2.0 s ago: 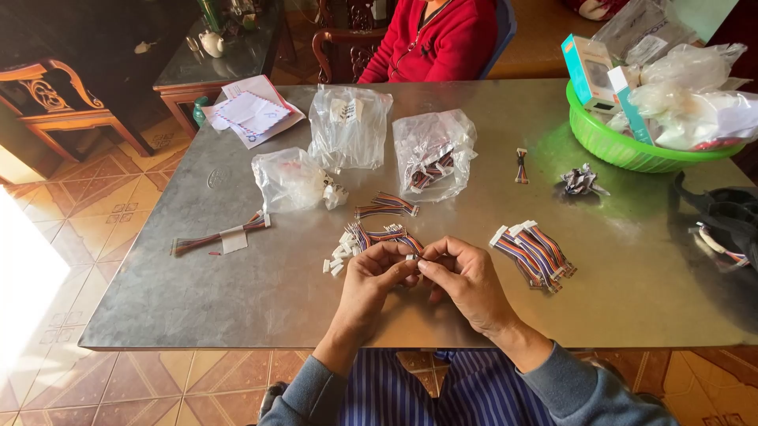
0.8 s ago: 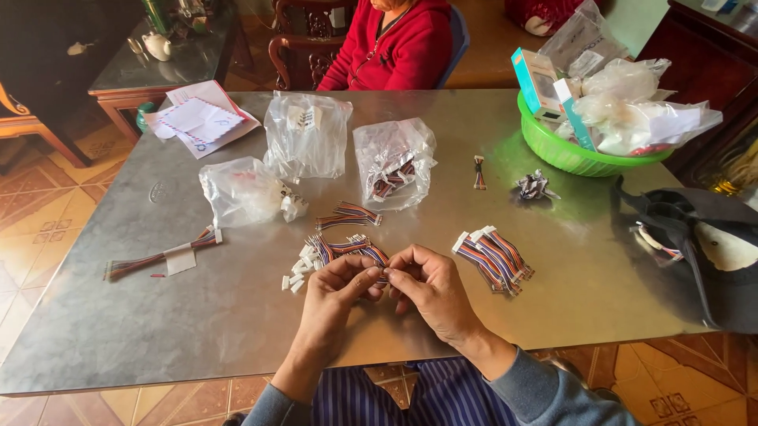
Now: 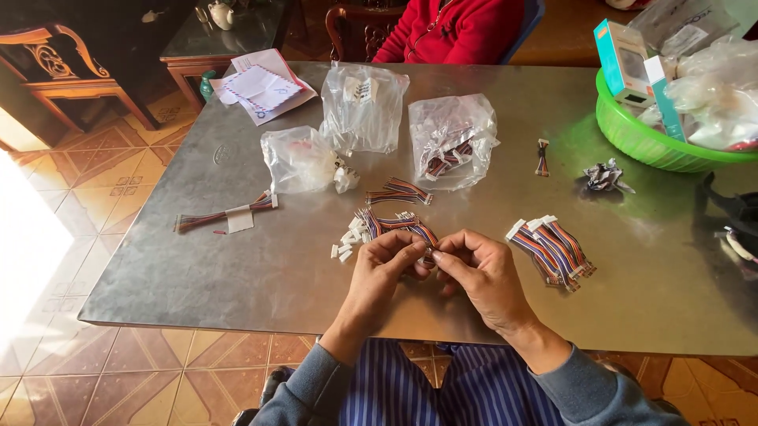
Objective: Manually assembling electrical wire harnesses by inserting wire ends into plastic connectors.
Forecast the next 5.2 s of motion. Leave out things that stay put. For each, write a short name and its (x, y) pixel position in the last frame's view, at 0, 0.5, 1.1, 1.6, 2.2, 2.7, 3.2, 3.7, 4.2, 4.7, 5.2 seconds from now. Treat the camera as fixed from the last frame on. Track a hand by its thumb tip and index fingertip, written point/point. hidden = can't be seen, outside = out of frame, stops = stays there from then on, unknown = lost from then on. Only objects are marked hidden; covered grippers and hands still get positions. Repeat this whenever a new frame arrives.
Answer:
left hand: (426, 244)/(428, 244) (423, 244)/(428, 244) (425, 244)/(428, 245) (425, 246)/(428, 246) (431, 259)/(433, 240) stops
right hand: (435, 255)/(436, 256) (437, 252)/(440, 256) (437, 251)/(441, 255) (440, 252)/(443, 255) (449, 255)/(452, 256) stops

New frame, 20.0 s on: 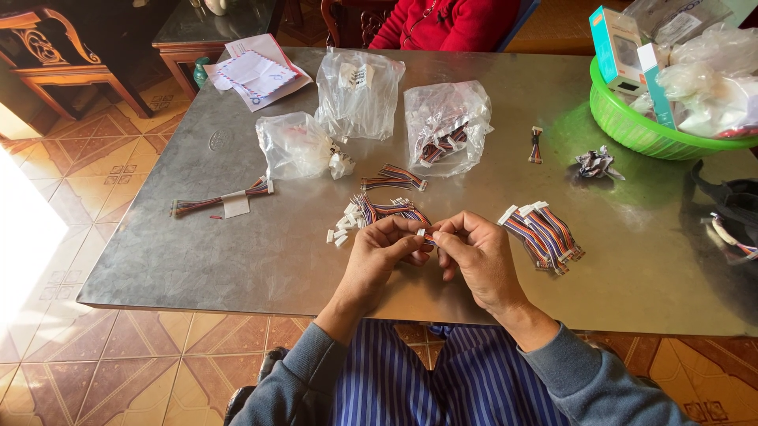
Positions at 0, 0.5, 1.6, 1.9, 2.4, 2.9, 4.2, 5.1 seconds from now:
multicolored wire harness with white connector: (429, 238) (429, 238) (429, 237) (431, 235) (493, 218) (547, 226) (548, 232) hidden
multicolored ribbon wire bundle: hidden hidden hidden hidden (428, 226) (428, 226) (436, 210) (433, 222)
left hand: (423, 239)/(425, 226) (424, 239)/(426, 226) (421, 234)/(423, 224) (421, 233)/(424, 226) (382, 220)/(384, 213) (376, 221)/(378, 214) (411, 236)/(406, 222) (428, 243)/(430, 238)
right hand: (437, 236)/(439, 241) (436, 235)/(437, 240) (435, 239)/(431, 245) (437, 239)/(433, 246) (490, 215)/(488, 218) (543, 212)/(551, 211) (437, 220)/(440, 218) (420, 236)/(423, 235)

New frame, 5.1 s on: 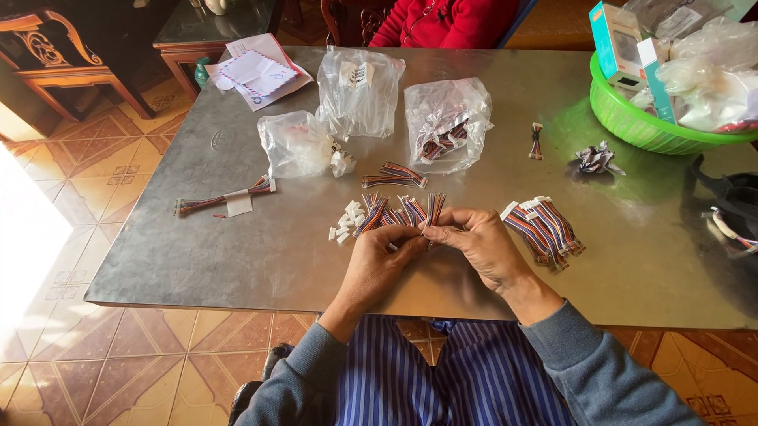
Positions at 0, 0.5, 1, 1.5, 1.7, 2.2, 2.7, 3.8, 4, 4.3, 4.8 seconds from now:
multicolored ribbon wire bundle: (432, 219) (431, 217) (432, 219) (435, 225) (435, 230) (415, 257) (428, 258) (429, 233) (428, 233) (430, 228) (426, 225)
left hand: (427, 239)/(429, 235) (426, 237)/(428, 236) (428, 243)/(431, 242) (430, 243)/(431, 247) (427, 235)/(427, 231) (423, 237)/(420, 233) (427, 240)/(420, 240) (434, 253)/(427, 249) (436, 254)/(432, 252) (430, 249)/(428, 249) (426, 246)/(425, 250)
right hand: (420, 233)/(422, 232) (420, 227)/(422, 231) (420, 229)/(425, 230) (429, 218)/(432, 223) (425, 220)/(430, 227) (403, 245)/(408, 252) (414, 259)/(416, 258) (422, 223)/(426, 230) (421, 223)/(425, 232) (427, 218)/(430, 225) (418, 239)/(421, 235)

